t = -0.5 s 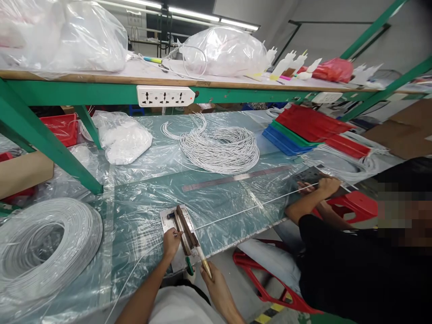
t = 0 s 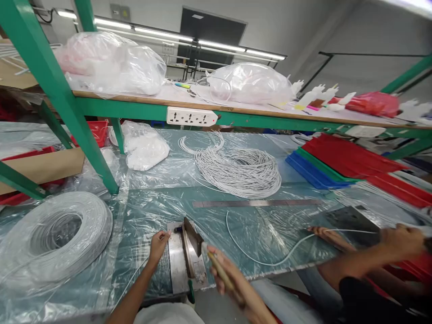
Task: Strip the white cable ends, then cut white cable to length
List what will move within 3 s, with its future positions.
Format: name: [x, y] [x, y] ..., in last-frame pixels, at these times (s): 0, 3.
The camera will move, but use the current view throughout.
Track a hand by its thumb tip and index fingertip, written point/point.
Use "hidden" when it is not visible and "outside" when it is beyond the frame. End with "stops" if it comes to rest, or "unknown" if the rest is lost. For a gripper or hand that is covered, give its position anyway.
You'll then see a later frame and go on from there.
white cable: [143, 264] outside
metal cutter lever with brass-colored handle: [207, 251] [188, 194]
left hand: [171, 233]/[168, 242] [125, 263]/[124, 275]
right hand: [216, 258]/[208, 249] [162, 203]/[162, 202]

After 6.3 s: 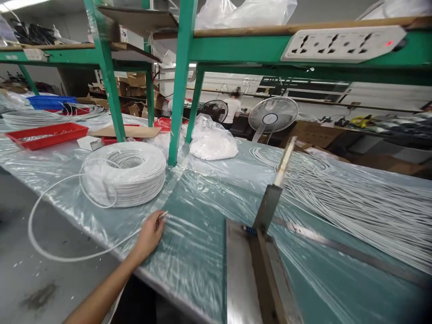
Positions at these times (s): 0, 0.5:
white cable: [101, 253] outside
left hand: [165, 218]/[169, 214] [207, 282]/[231, 269]

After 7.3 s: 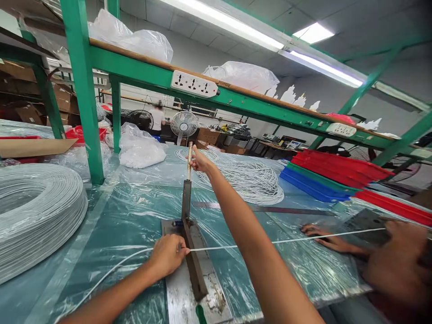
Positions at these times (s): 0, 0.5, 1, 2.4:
white cable: [196, 249] [200, 250] [196, 252] [184, 245]
metal cutter lever with brass-colored handle: [188, 177] [209, 191] [226, 256] hidden
right hand: [197, 146]/[188, 163] [235, 157]/[218, 175] [255, 296]/[237, 266] unknown

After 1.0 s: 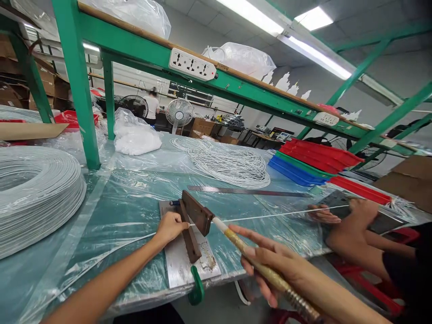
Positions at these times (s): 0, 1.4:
white cable: [192, 225] [183, 215]
left hand: [190, 223]/[179, 228] [186, 212]/[177, 221]

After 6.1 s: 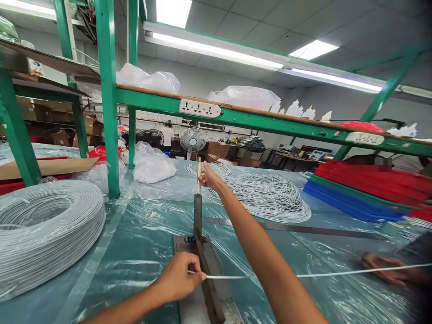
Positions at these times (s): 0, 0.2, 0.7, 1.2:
white cable: [211, 277] [219, 272] [213, 274] [208, 273]
metal cutter lever with brass-colored handle: [198, 191] [201, 190] [234, 250] [240, 292]
right hand: [205, 162]/[197, 172] [212, 159]/[202, 169] [260, 253]/[263, 268] outside

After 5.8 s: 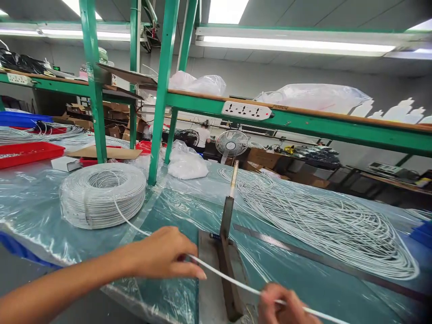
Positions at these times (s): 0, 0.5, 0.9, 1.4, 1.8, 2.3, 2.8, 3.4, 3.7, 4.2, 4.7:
white cable: [216, 272] [233, 253] [188, 269] [241, 276] [237, 269] [235, 263] [240, 273] [233, 266] [233, 267] [180, 257] [215, 229]
metal cutter lever with brass-colored handle: [232, 193] [232, 193] [232, 193] [232, 193] [232, 193] [233, 192] [256, 208] [269, 285] [267, 296] [262, 314] [269, 258]

